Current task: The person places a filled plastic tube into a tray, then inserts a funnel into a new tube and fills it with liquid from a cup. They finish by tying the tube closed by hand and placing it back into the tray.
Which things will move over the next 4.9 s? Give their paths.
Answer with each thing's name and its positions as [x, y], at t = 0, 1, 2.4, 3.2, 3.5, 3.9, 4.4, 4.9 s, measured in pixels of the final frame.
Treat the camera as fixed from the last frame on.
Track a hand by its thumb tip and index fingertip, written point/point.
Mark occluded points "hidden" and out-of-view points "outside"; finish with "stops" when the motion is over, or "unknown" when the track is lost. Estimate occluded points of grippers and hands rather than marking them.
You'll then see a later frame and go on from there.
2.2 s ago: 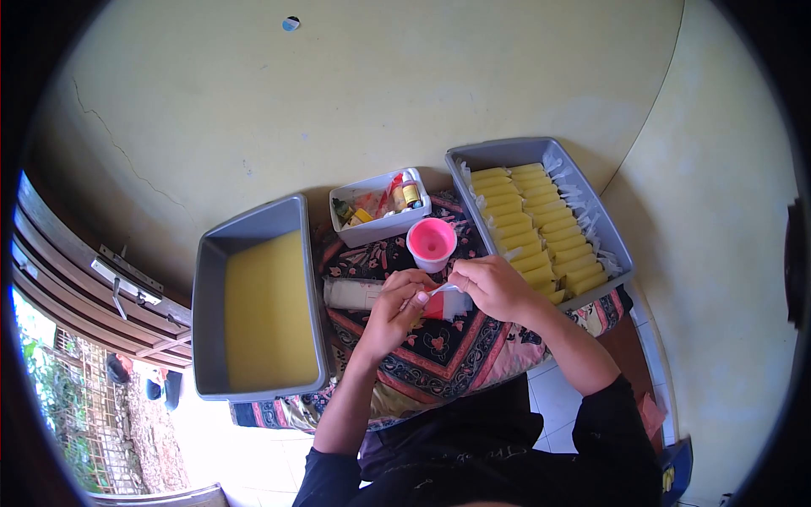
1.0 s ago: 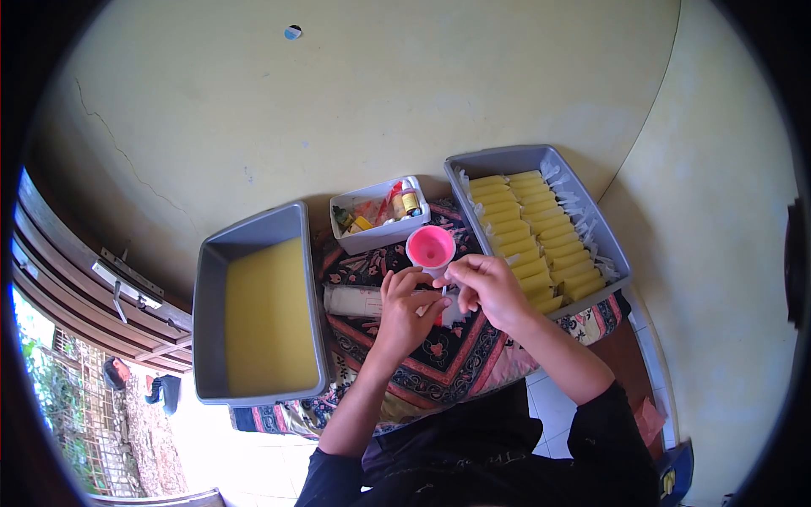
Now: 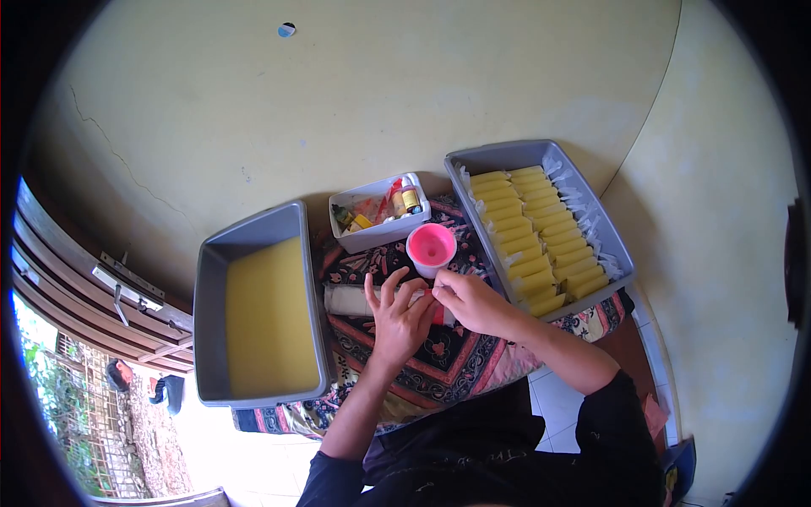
filled yellow plastic tube: hidden hidden [430, 305] [432, 320] [436, 320] [434, 318] [437, 323] [444, 321]
left hand: [432, 302]/[430, 296] [440, 300]/[436, 294] [434, 297]/[430, 290] [423, 307]/[432, 300] [430, 315]/[431, 306] [437, 309]/[434, 300] [440, 311]/[436, 303] [450, 316]/[436, 307]
right hand: [435, 288]/[443, 289] [444, 298]/[449, 295] [448, 291]/[441, 287] [437, 292]/[438, 301] [449, 289]/[450, 302] [444, 297]/[439, 293] [447, 295]/[447, 297] [463, 281]/[467, 293]

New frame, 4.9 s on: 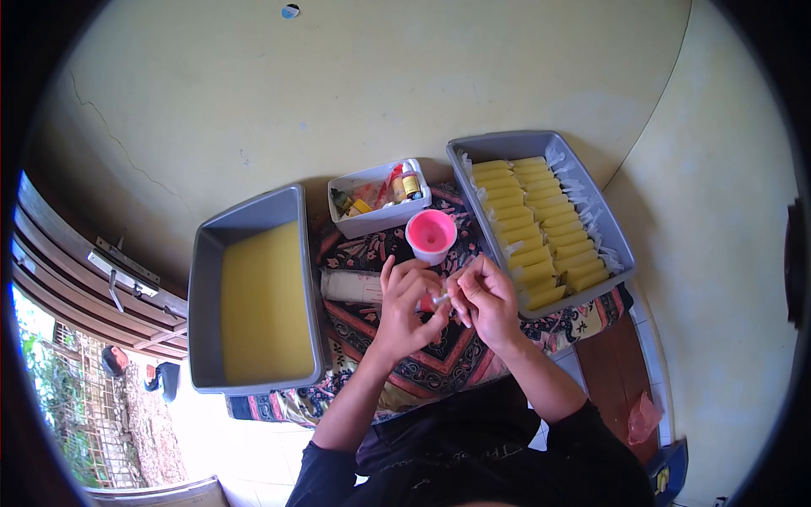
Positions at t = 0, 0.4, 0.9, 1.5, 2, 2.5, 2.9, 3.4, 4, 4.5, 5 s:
filled yellow plastic tube: [444, 308] [452, 317] [445, 306] [430, 315] [426, 318] [423, 325] [428, 323] [436, 322] [434, 318] [441, 319] [427, 266]
left hand: [449, 304]/[436, 294] [443, 301]/[426, 292] [439, 299]/[422, 291] [425, 297]/[413, 293] [430, 309]/[423, 301] [426, 318]/[423, 309] [431, 311]/[428, 302] [438, 314]/[436, 305] [437, 313]/[446, 313] [444, 318]/[452, 315] [408, 248]/[410, 242]
right hand: [464, 268]/[467, 280] [461, 273]/[467, 284] [451, 270]/[458, 280] [438, 279]/[443, 288] [440, 285]/[445, 294] [443, 283]/[447, 293] [435, 277]/[442, 284] [449, 281]/[454, 289] [446, 284]/[451, 291] [457, 278]/[463, 285] [439, 232]/[440, 214]

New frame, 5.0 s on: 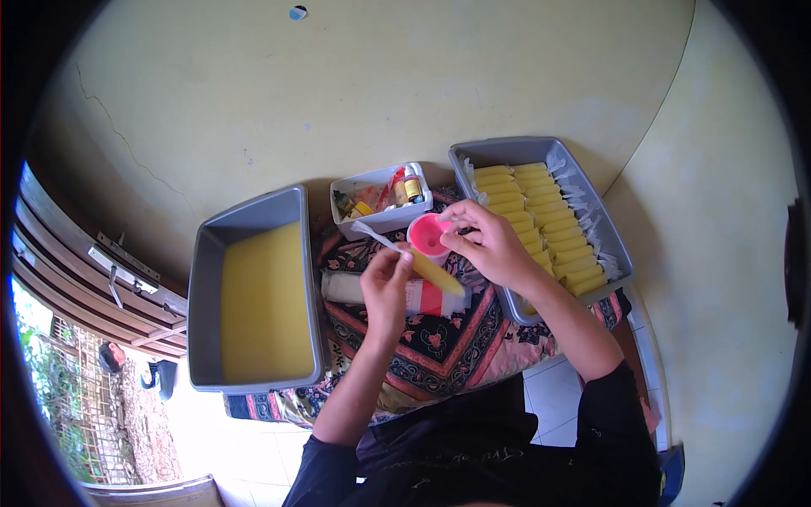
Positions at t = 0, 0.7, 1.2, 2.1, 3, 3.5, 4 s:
filled yellow plastic tube: [428, 269] [432, 228] [527, 247] [541, 285] stops
left hand: [410, 251]/[412, 245] [391, 228]/[396, 226] [502, 244]/[496, 239] [526, 284]/[517, 285] [444, 303]/[443, 293] [416, 317]/[415, 297] [406, 303]/[409, 298]
right hand: [441, 235]/[442, 218] [466, 224]/[459, 211] [555, 237]/[545, 229] [559, 284]/[559, 280] [487, 291]/[492, 289] [449, 306]/[439, 291] [454, 303]/[451, 294]

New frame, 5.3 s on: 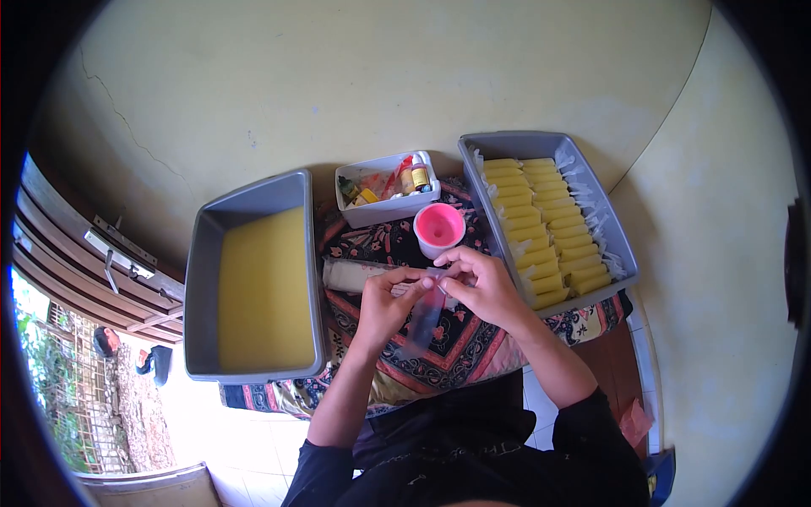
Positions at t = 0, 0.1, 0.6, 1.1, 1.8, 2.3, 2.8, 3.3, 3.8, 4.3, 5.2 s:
clear plastic tube: [424, 314] [424, 311] [416, 291] [416, 288] [416, 284] [417, 281] [416, 281] [417, 284] [410, 293] [402, 295] [420, 302]
pink funnel: [440, 226] [440, 226] [435, 224] [437, 224] [446, 179] [442, 189] [438, 197] [434, 203] [405, 219] [386, 225] [427, 228]
translucent plastic cup: [436, 248] [436, 248] [436, 248] [436, 248] [436, 248] [436, 248] [436, 248] [436, 248] [436, 248] [437, 235] [444, 167]
left hand: [430, 280]/[428, 272] [425, 275]/[425, 269] [419, 249]/[417, 248] [416, 247]/[411, 246] [414, 240]/[409, 239] [413, 235]/[408, 234] [416, 233]/[413, 230] [429, 235]/[421, 221] [409, 247]/[406, 237] [393, 251]/[394, 241] [430, 256]/[428, 250]
right hand: [445, 277]/[439, 263] [445, 275]/[441, 260] [451, 231]/[450, 226] [449, 246]/[453, 247] [469, 185]/[472, 183] [467, 192]/[471, 189] [458, 204]/[463, 197] [451, 210]/[456, 201] [454, 197]/[464, 195] [453, 228]/[464, 227] [468, 177]/[476, 184]

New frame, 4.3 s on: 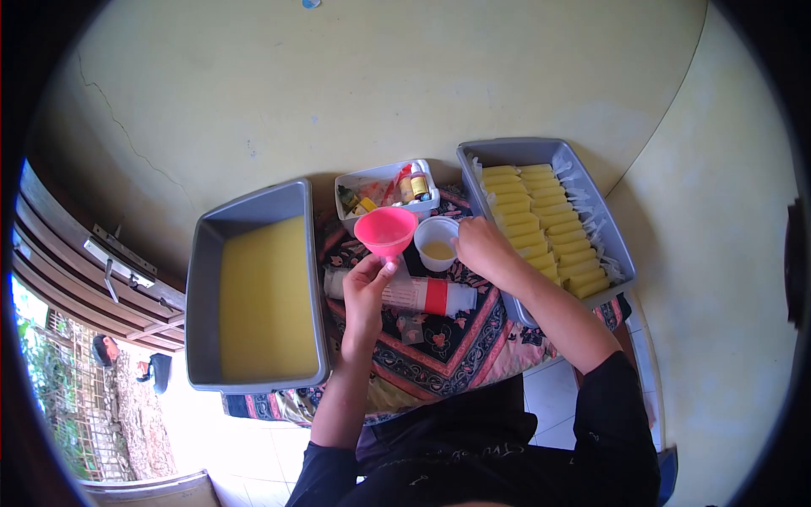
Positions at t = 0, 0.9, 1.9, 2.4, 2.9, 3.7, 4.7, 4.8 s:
clear plastic tube: [404, 304] [422, 311] [432, 299] [429, 293] [429, 289] [326, 316] [226, 313] [227, 314]
pink funnel: [387, 234] [428, 237] [436, 239] [433, 243] [426, 228] [287, 235] [174, 270] [175, 270]
translucent plastic cup: [437, 243] [456, 174] [473, 171] [484, 191] [516, 164] [216, 203] [206, 249] [214, 247]
left hand: [394, 260]/[395, 251] [431, 265]/[429, 260] [437, 256]/[435, 247] [431, 255]/[428, 234] [428, 253]/[425, 233] [298, 272]/[301, 253] [196, 289]/[196, 280] [197, 290]/[198, 281]
right hand: [452, 236]/[464, 235] [469, 187]/[476, 194] [474, 214]/[487, 213] [476, 229]/[492, 224] [482, 222]/[500, 220] [408, 204]/[424, 217] [276, 233]/[291, 232] [277, 237]/[290, 236]

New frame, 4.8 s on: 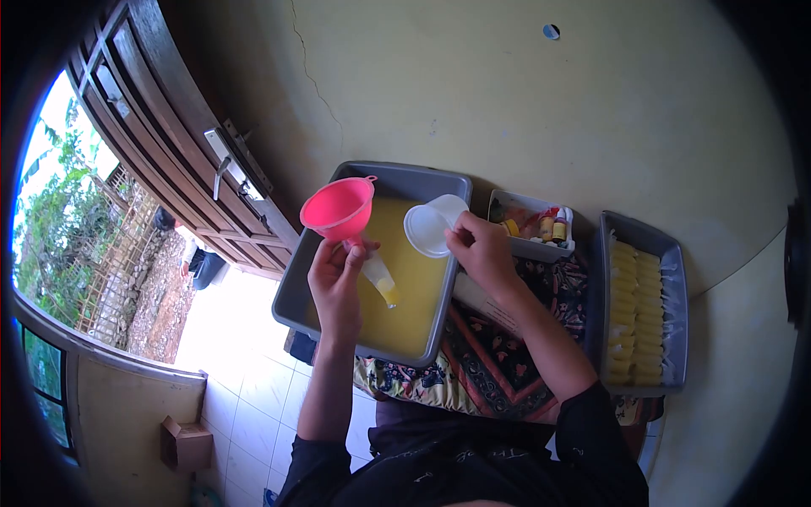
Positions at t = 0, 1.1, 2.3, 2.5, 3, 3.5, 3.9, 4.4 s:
clear plastic tube: [379, 278] [373, 283] [391, 296] [392, 299] [407, 302] stops
pink funnel: [340, 212] [342, 227] [366, 238] [369, 244] [392, 241] [402, 236] stops
translucent plastic cup: [435, 226] [417, 264] [418, 218] [424, 202] [424, 165] [407, 171] [404, 173] [416, 158]
left hand: [358, 242]/[359, 233] [357, 257]/[359, 246] [381, 270]/[382, 258] [384, 275]/[384, 264] [402, 274]/[402, 260] [410, 269]/[410, 254] stops
right hand: [450, 228]/[462, 232] [432, 245]/[429, 245] [443, 212]/[457, 213] [447, 196]/[458, 205] [452, 162]/[465, 174] [441, 168]/[461, 176] [437, 171]/[456, 178] [447, 153]/[458, 172]

